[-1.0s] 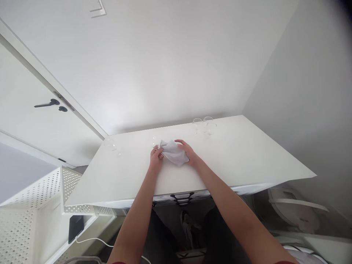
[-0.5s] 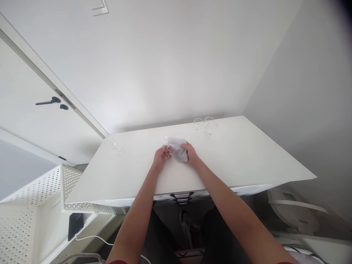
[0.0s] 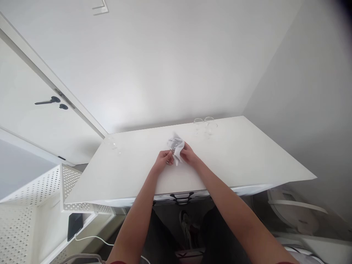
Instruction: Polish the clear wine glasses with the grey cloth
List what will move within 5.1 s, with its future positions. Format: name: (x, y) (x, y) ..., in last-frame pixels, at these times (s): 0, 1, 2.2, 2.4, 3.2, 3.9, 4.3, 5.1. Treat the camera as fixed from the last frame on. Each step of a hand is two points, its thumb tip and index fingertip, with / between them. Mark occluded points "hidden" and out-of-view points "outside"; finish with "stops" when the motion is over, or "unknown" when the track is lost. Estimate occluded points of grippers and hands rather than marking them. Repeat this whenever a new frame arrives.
grey cloth: (177, 147) (177, 148) (168, 155) (171, 153) (174, 151) (176, 149) (179, 143) (175, 149)
clear wine glass: (172, 145) (173, 148) (173, 144) (173, 144) (167, 149) (162, 146) stops
left hand: (173, 152)/(173, 160) (175, 160)/(171, 162) unknown
right hand: (177, 150)/(176, 142) (176, 150)/(177, 143) (168, 155)/(168, 152) (172, 150)/(170, 148) unknown

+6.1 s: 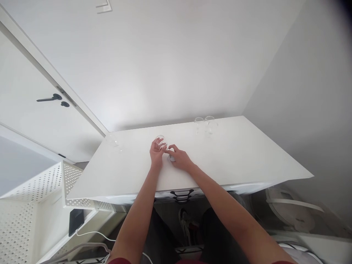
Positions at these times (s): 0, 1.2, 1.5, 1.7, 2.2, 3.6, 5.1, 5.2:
grey cloth: (172, 158) (190, 147) (192, 147) (192, 147) (192, 147) stops
clear wine glass: (162, 144) (198, 130) stops
clear wine glass: (117, 142) (117, 142) (117, 142) (117, 142) (117, 142) (115, 142) (156, 142) (159, 142)
left hand: (165, 146)/(159, 138) (161, 144)/(165, 147) (161, 143)/(165, 147) (161, 144)/(165, 147) (158, 144)/(162, 148) (110, 149)/(114, 147) (160, 144)/(159, 139) (163, 145)/(161, 139)
right hand: (174, 160)/(166, 153) (192, 149)/(194, 142) (194, 149)/(196, 143) (194, 149)/(196, 142) (195, 149)/(197, 142) (193, 148)/(193, 148) (191, 148)/(192, 148) (188, 144)/(188, 145)

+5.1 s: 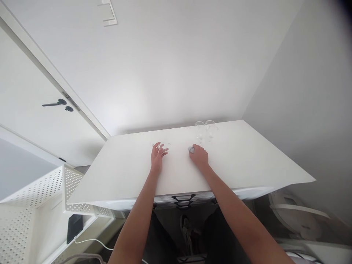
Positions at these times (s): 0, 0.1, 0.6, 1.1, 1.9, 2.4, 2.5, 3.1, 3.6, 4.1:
grey cloth: (191, 150) (192, 148) (181, 147) (183, 150) (174, 148) (176, 151) (177, 151) (176, 151) (177, 151) (173, 152)
clear wine glass: (159, 146) (162, 146) (161, 146) (160, 146) (164, 147) stops
left hand: (162, 148)/(161, 143) (165, 149)/(163, 143) (168, 150)/(163, 142) (168, 150)/(163, 142) (168, 151)/(167, 144) (170, 151)/(170, 144) (171, 152)/(171, 144) (168, 150)/(170, 145) (168, 151)/(170, 145) (166, 149)/(169, 147)
right hand: (192, 152)/(194, 153) (189, 148)/(190, 149) (182, 145)/(183, 145) (187, 147)/(186, 150) (173, 158)/(178, 139) (180, 147)/(179, 139) (180, 148)/(178, 139) (180, 150)/(178, 141) (180, 151)/(178, 142) (174, 156)/(173, 147)

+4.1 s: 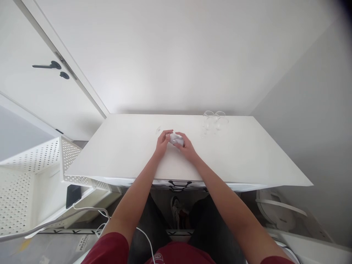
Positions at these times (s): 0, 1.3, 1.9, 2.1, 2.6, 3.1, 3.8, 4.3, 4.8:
grey cloth: (177, 139) (181, 137) (191, 134) (193, 134) (190, 134) (184, 134) (184, 136) (183, 137) hidden
clear wine glass: (170, 135) (174, 136) (186, 132) (188, 133) (186, 136) (179, 136) (180, 141) (181, 141) (176, 133)
left hand: (169, 134)/(172, 133) (172, 137)/(173, 132) (176, 142)/(174, 131) (167, 135)/(168, 133) (178, 146)/(180, 144) (177, 142)/(177, 142) (177, 146)/(179, 148) (177, 146)/(179, 149) (173, 138)/(175, 141)
right hand: (177, 143)/(177, 134) (180, 138)/(182, 132) (193, 132)/(195, 131) (196, 131)/(197, 131) (199, 132)/(196, 128) (188, 139)/(188, 128) (195, 131)/(187, 131) (189, 135)/(185, 135) unknown

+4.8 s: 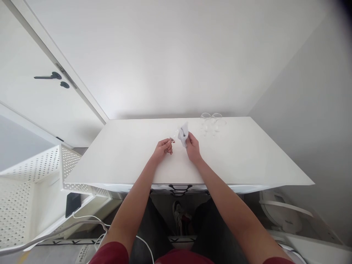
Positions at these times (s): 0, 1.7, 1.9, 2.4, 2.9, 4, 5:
clear wine glass: (174, 136) (174, 137) (172, 139) (169, 140) (170, 140) (172, 143) (165, 137)
left hand: (172, 142)/(174, 144) (173, 142)/(173, 143) (173, 142)/(173, 138) (172, 147)/(173, 135) (172, 144)/(175, 139) (176, 152)/(175, 139) (167, 141)/(166, 133)

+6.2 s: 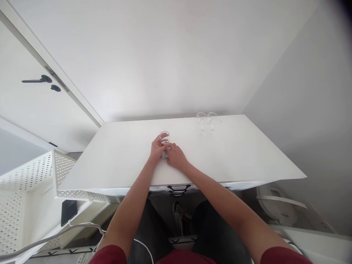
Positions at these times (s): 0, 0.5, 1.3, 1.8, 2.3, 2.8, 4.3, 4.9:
grey cloth: (166, 153) (177, 144) (182, 139) (182, 139) (172, 151) stops
clear wine glass: (164, 139) (184, 131) (192, 125) stops
left hand: (169, 143)/(167, 135) (159, 136)/(161, 137) (159, 136)/(161, 139) (159, 137)/(161, 139) (160, 136)/(159, 147) (161, 136)/(159, 148) stops
right hand: (168, 157)/(164, 149) (180, 147)/(179, 141) (182, 142)/(187, 136) (182, 142)/(187, 137) (175, 154)/(176, 154) stops

